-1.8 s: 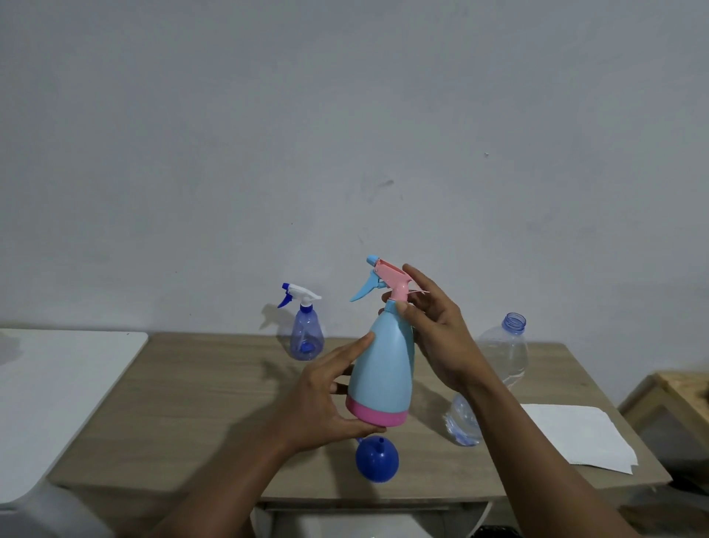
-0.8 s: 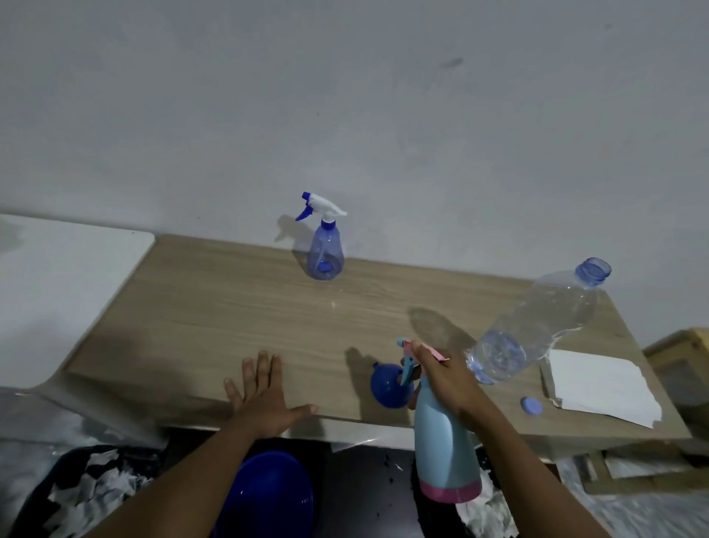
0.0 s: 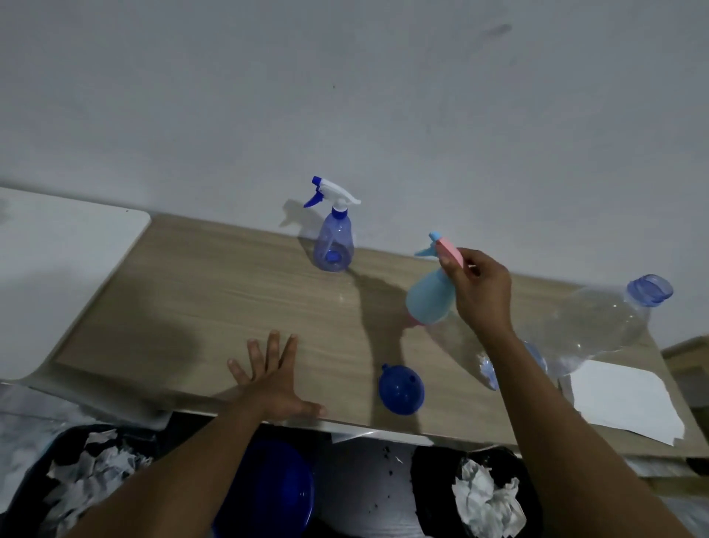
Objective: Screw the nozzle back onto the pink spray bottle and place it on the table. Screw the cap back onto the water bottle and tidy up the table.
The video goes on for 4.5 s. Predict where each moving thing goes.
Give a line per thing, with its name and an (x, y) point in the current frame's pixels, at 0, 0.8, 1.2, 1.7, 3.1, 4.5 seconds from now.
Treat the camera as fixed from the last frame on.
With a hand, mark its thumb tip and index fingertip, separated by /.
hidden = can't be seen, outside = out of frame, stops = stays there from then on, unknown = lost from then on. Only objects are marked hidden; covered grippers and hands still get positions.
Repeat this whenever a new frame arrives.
light blue and pink spray bottle: (433, 288) (382, 245) stops
blue bottle cap: (549, 417) (549, 417) (549, 417) (549, 417) (647, 276) (638, 281)
clear plastic water bottle: (578, 331) (578, 331) (578, 331) (578, 331) (588, 344) (602, 345)
left hand: (330, 414)/(291, 334) (330, 414)/(292, 334) (331, 414)/(293, 334) (354, 395)/(331, 346) (609, 350)/(570, 283) (594, 363)/(597, 300)
right hand: (446, 257)/(445, 254) (391, 222)/(405, 200) (441, 342)/(447, 324) (530, 433)/(527, 415) (676, 287)/(648, 255) (660, 291)/(645, 271)

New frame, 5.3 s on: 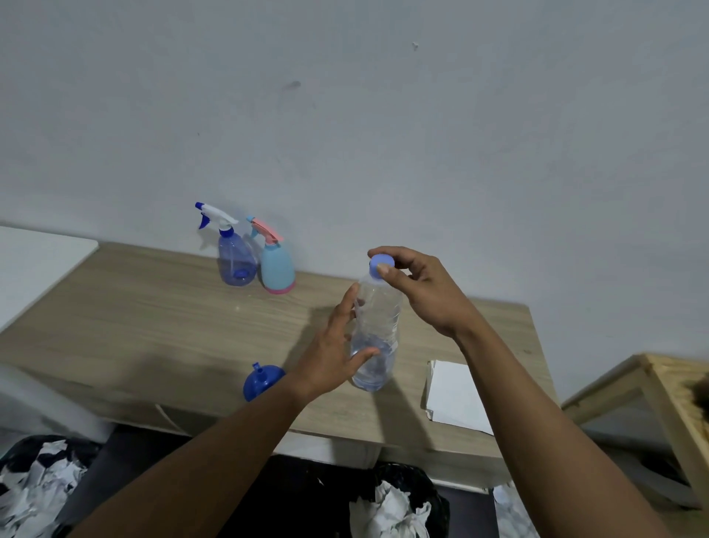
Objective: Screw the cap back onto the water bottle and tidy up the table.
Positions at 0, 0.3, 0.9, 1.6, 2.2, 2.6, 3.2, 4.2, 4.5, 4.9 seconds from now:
blue bottle cap: (381, 265) (382, 265) (387, 266) (403, 273) (373, 211) (364, 184) (355, 180) stops
clear plastic water bottle: (377, 327) (376, 326) (379, 328) (384, 322) (362, 260) (358, 235) stops
blue funnel: (263, 382) (263, 382) (263, 382) (267, 379) (317, 288) stops
white paper tissue: (459, 396) (459, 396) (459, 396) (459, 396) (459, 396) (459, 396) (459, 396) (459, 396) (483, 401) (484, 401)
left hand: (380, 345)/(352, 279) (380, 345)/(353, 279) (341, 370)/(310, 308) (275, 386)/(262, 367) (315, 290)/(309, 273) (317, 286)/(311, 269) (375, 354)/(369, 337) (441, 380)/(443, 375) (439, 374)/(441, 371) (434, 366)/(447, 368)
right hand: (378, 265)/(370, 254) (376, 265)/(371, 251) (397, 312)/(418, 281) (352, 371)/(382, 344) (339, 306)/(365, 288) (339, 280)/(363, 260) (452, 359)/(474, 337) (516, 404)/(533, 387) (526, 401)/(525, 393) (531, 397)/(524, 391)

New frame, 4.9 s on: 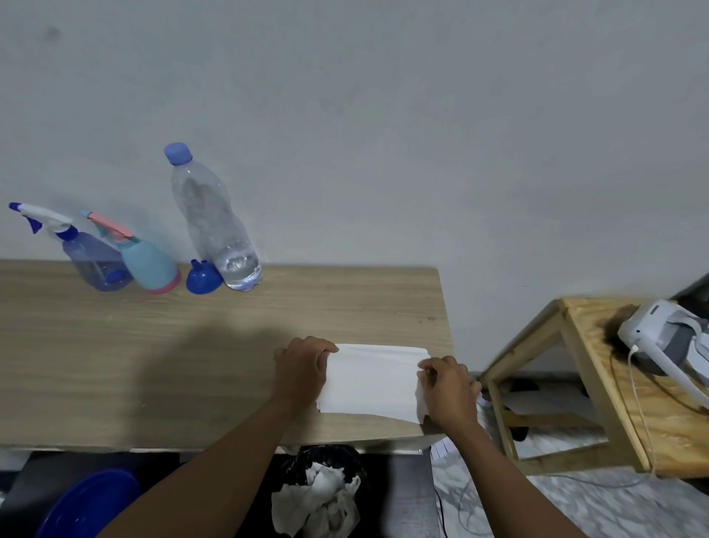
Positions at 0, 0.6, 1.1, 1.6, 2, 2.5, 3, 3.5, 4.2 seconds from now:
white paper tissue: (373, 382) (376, 381) (356, 349) (198, 353) (58, 345) (43, 331) (71, 328) (124, 326) (250, 345)
left hand: (318, 353)/(333, 353) (334, 355)/(333, 354) (307, 337)/(312, 331) (142, 363)/(148, 337) (3, 366)/(12, 336) (14, 335)/(24, 312) (51, 339)/(53, 319) (110, 336)/(104, 311) (236, 354)/(232, 322)
right hand: (424, 370)/(419, 364) (426, 360)/(426, 354) (413, 338)/(404, 326) (248, 348)/(240, 326) (101, 343)/(100, 315) (53, 324)/(65, 301) (69, 327)/(90, 300) (123, 327)/(143, 299) (251, 348)/(271, 321)

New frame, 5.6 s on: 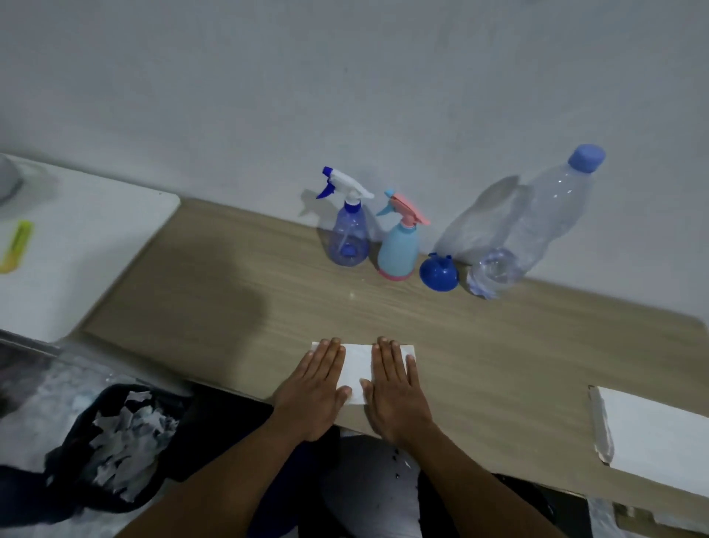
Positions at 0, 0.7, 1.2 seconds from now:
white paper tissue: (359, 372) (303, 307) (309, 331)
left hand: (348, 382)/(337, 348) (284, 320)/(285, 292) (266, 346)/(277, 336)
right hand: (367, 381)/(379, 351) (317, 311)/(322, 283) (345, 340)/(332, 320)

